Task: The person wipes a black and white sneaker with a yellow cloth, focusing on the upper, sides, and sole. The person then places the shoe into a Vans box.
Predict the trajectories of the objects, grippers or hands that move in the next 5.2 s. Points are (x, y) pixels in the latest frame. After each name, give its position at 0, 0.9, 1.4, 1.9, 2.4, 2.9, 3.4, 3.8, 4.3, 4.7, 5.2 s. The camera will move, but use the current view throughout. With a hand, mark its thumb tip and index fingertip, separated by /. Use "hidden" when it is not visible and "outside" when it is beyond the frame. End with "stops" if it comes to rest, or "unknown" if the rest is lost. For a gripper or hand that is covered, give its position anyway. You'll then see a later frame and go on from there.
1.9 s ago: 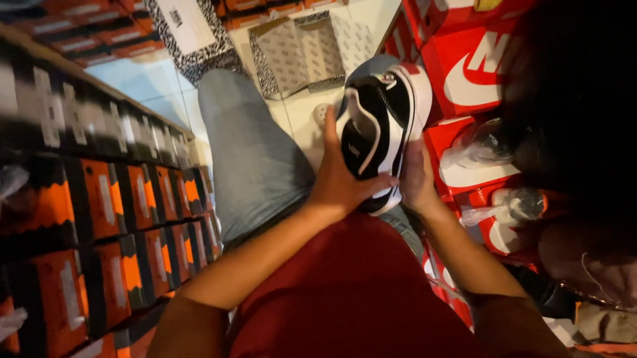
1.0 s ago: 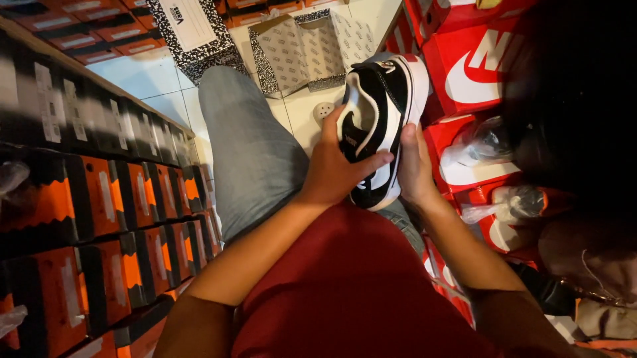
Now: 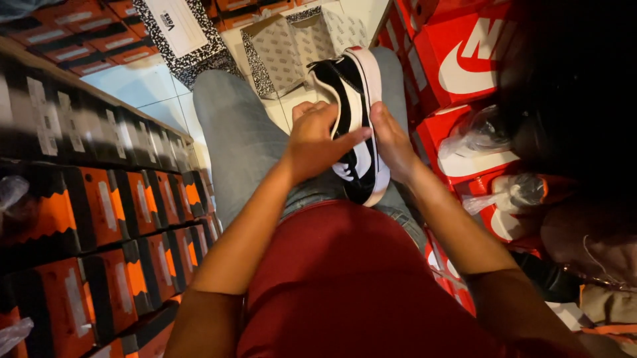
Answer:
black and white sneaker: (353, 121) (321, 138) (287, 145) (299, 91) (296, 109) (309, 117) (318, 128) (346, 131) (329, 142) (344, 143) (351, 119)
yellow cloth: outside outside outside outside (482, 24) (500, 59) (426, 83) (430, 145) (426, 107) (434, 157) (350, 59)
left hand: (372, 134)/(347, 129) (331, 196)/(343, 166) (284, 161)/(293, 142) (256, 104)/(274, 91) (296, 127)/(298, 115) (345, 145)/(352, 112) (357, 148)/(353, 121) (352, 149)/(349, 144) (362, 164)/(354, 161) (351, 183)/(358, 167) (366, 163)/(351, 151)
right hand: (379, 107)/(360, 102) (326, 124)/(319, 105) (374, 33)/(375, 17) outside outside (581, 27)/(563, 24) (406, 120)/(406, 107) (418, 144)/(417, 134) (344, 124)/(343, 125) (417, 132)/(413, 126) (367, 61)/(365, 55)

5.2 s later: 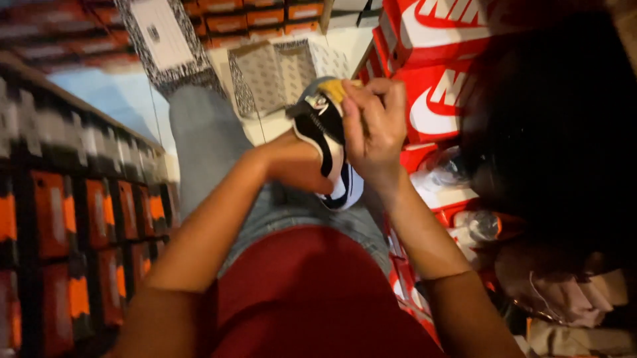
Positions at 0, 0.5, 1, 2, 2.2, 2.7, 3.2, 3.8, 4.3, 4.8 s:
black and white sneaker: (330, 144) (330, 138) (319, 135) (287, 130) (306, 137) (301, 133) (294, 130) (299, 135) (289, 132) (284, 140)
yellow cloth: (336, 92) (351, 115) (447, 164) (331, 152) (321, 93) (343, 141) (333, 164) (336, 170) (332, 147) (310, 120)
left hand: (342, 187)/(328, 174) (336, 189)/(320, 170) (319, 175)/(315, 159) (301, 169)/(299, 135) (331, 183)/(321, 143) (322, 180)/(313, 148) (325, 175)/(306, 143) (316, 175)/(304, 148) (301, 170)/(286, 146) (319, 175)/(297, 155)
right hand: (350, 93)/(348, 88) (357, 149)/(361, 124) (486, 126)/(486, 129) (340, 175)/(323, 162) (329, 123)/(312, 106) (351, 166)/(337, 150) (337, 190)/(322, 173) (351, 186)/(332, 171) (339, 172)/(323, 158) (319, 143)/(301, 127)

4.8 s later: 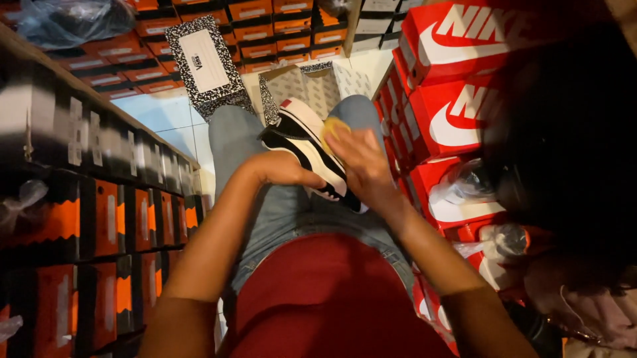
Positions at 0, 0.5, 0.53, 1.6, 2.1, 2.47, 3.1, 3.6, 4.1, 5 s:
black and white sneaker: (311, 151) (295, 155) (294, 156) (300, 147) (305, 149) (315, 128) (352, 121) (346, 97) (346, 110) (398, 143)
yellow cloth: (334, 130) (363, 179) (366, 179) (366, 128) (412, 98) (417, 105) (408, 81) (376, 116) (399, 79) (453, 78)
left hand: (342, 182)/(322, 166) (300, 181)/(306, 161) (296, 180)/(303, 160) (296, 170)/(305, 143) (359, 176)/(336, 154) (303, 151)/(302, 147) (311, 131)/(335, 117) (304, 121)/(335, 111) (308, 128)/(336, 123) (352, 144)/(379, 148)
right hand: (343, 153)/(326, 138) (369, 197)/(355, 192) (372, 201)/(357, 197) (380, 156)/(364, 139) (404, 135)/(398, 116) (427, 107)/(424, 86) (405, 106)/(412, 76) (367, 151)/(380, 119) (379, 130)/(387, 96) (454, 119)/(463, 60)

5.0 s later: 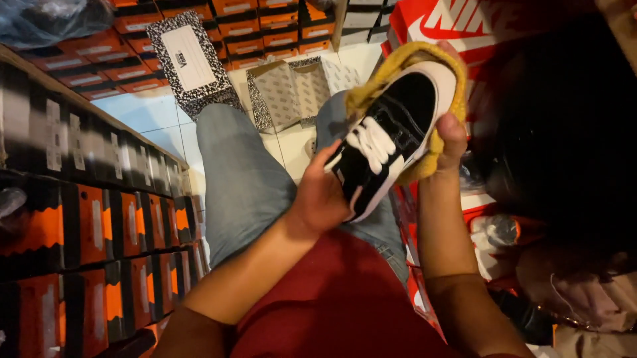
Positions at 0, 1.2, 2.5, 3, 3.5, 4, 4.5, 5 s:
black and white sneaker: (386, 137) (341, 156) (317, 88) (321, 94) (318, 88) (319, 99) (326, 99) (303, 91)
yellow cloth: (438, 70) (363, 104) (331, 123) (349, 146) (337, 157) (334, 167) (378, 137) (338, 176)
left hand: (340, 139)/(367, 142) (342, 178)/(327, 193) (331, 184)/(310, 201) (332, 182)/(307, 203) (329, 176)/(304, 196) (332, 180)/(307, 200) (324, 178)/(304, 198) (328, 166)/(308, 186)
right hand: (440, 112)/(448, 51) (360, 122)/(356, 105) (330, 128)/(328, 114) (343, 122)/(347, 117) (328, 145)/(328, 142) (337, 154)/(340, 155) (411, 110)/(419, 102) (332, 121)/(343, 118)

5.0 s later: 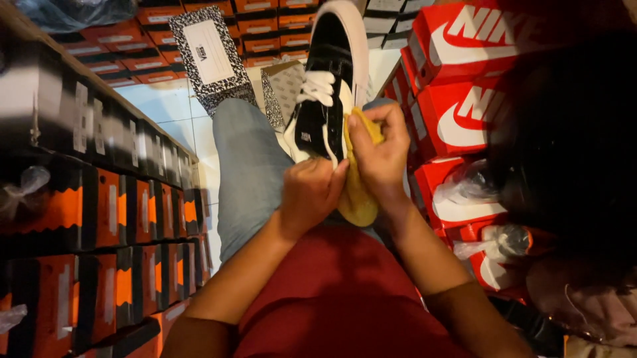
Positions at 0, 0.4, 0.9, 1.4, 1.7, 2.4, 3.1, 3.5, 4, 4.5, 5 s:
black and white sneaker: (330, 87) (340, 87) (341, 84) (341, 87) (344, 88) (343, 78) (360, 85) (346, 63) (361, 51) (373, 73) (376, 57)
yellow cloth: (358, 174) (365, 175) (363, 173) (359, 170) (375, 165) (368, 177) (383, 154) (361, 189) (370, 149) (383, 152) (378, 155)
left hand: (349, 164)/(327, 182) (356, 169)/(335, 184) (355, 167)/(333, 183) (352, 163)/(331, 181) (349, 166)/(327, 185) (349, 167)/(323, 185) (360, 176)/(332, 190) (351, 159)/(325, 178) (359, 144)/(334, 163) (347, 142)/(324, 158) (370, 141)/(340, 158)
right hand: (356, 119)/(367, 117) (369, 120)/(377, 119) (365, 124)/(376, 124) (362, 128)/(374, 118) (380, 122)/(383, 115) (379, 129)/(387, 129) (379, 102)/(392, 104) (358, 139)/(369, 146) (372, 107)/(378, 115) (374, 109)/(388, 104) (375, 116)/(392, 108)

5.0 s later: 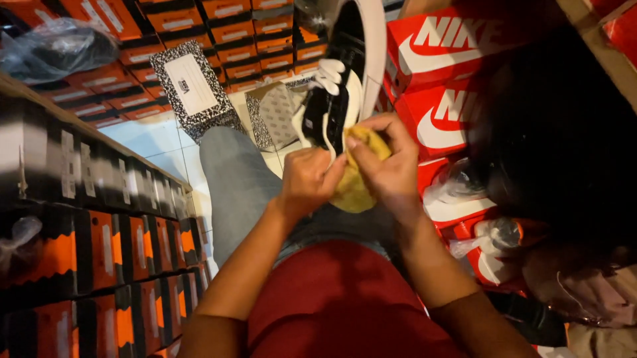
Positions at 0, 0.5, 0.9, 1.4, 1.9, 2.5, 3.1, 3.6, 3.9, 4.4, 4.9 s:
black and white sneaker: (343, 82) (348, 118) (343, 116) (344, 120) (350, 105) (344, 102) (348, 104) (343, 104) (338, 120) (334, 115) (315, 94)
yellow cloth: (358, 171) (408, 160) (382, 176) (383, 177) (373, 182) (368, 177) (365, 186) (365, 184) (372, 171) (362, 141) (342, 163)
left hand: (349, 158)/(323, 178) (332, 165)/(315, 186) (324, 164)/(313, 186) (342, 173)/(333, 178) (362, 178)/(331, 192) (362, 178)/(335, 191) (361, 180)/(333, 192) (361, 180)/(334, 191) (348, 175)/(321, 187) (344, 172)/(317, 188) (340, 166)/(313, 184)
right hand: (351, 135)/(365, 126) (426, 98)/(434, 103) (381, 136)/(396, 131) (382, 133)/(394, 130) (360, 145)/(373, 139) (364, 133)/(374, 133) (362, 139)/(374, 135) (360, 134)/(370, 131) (387, 115)/(384, 117) (358, 130)/(358, 121) (345, 142)/(333, 119)

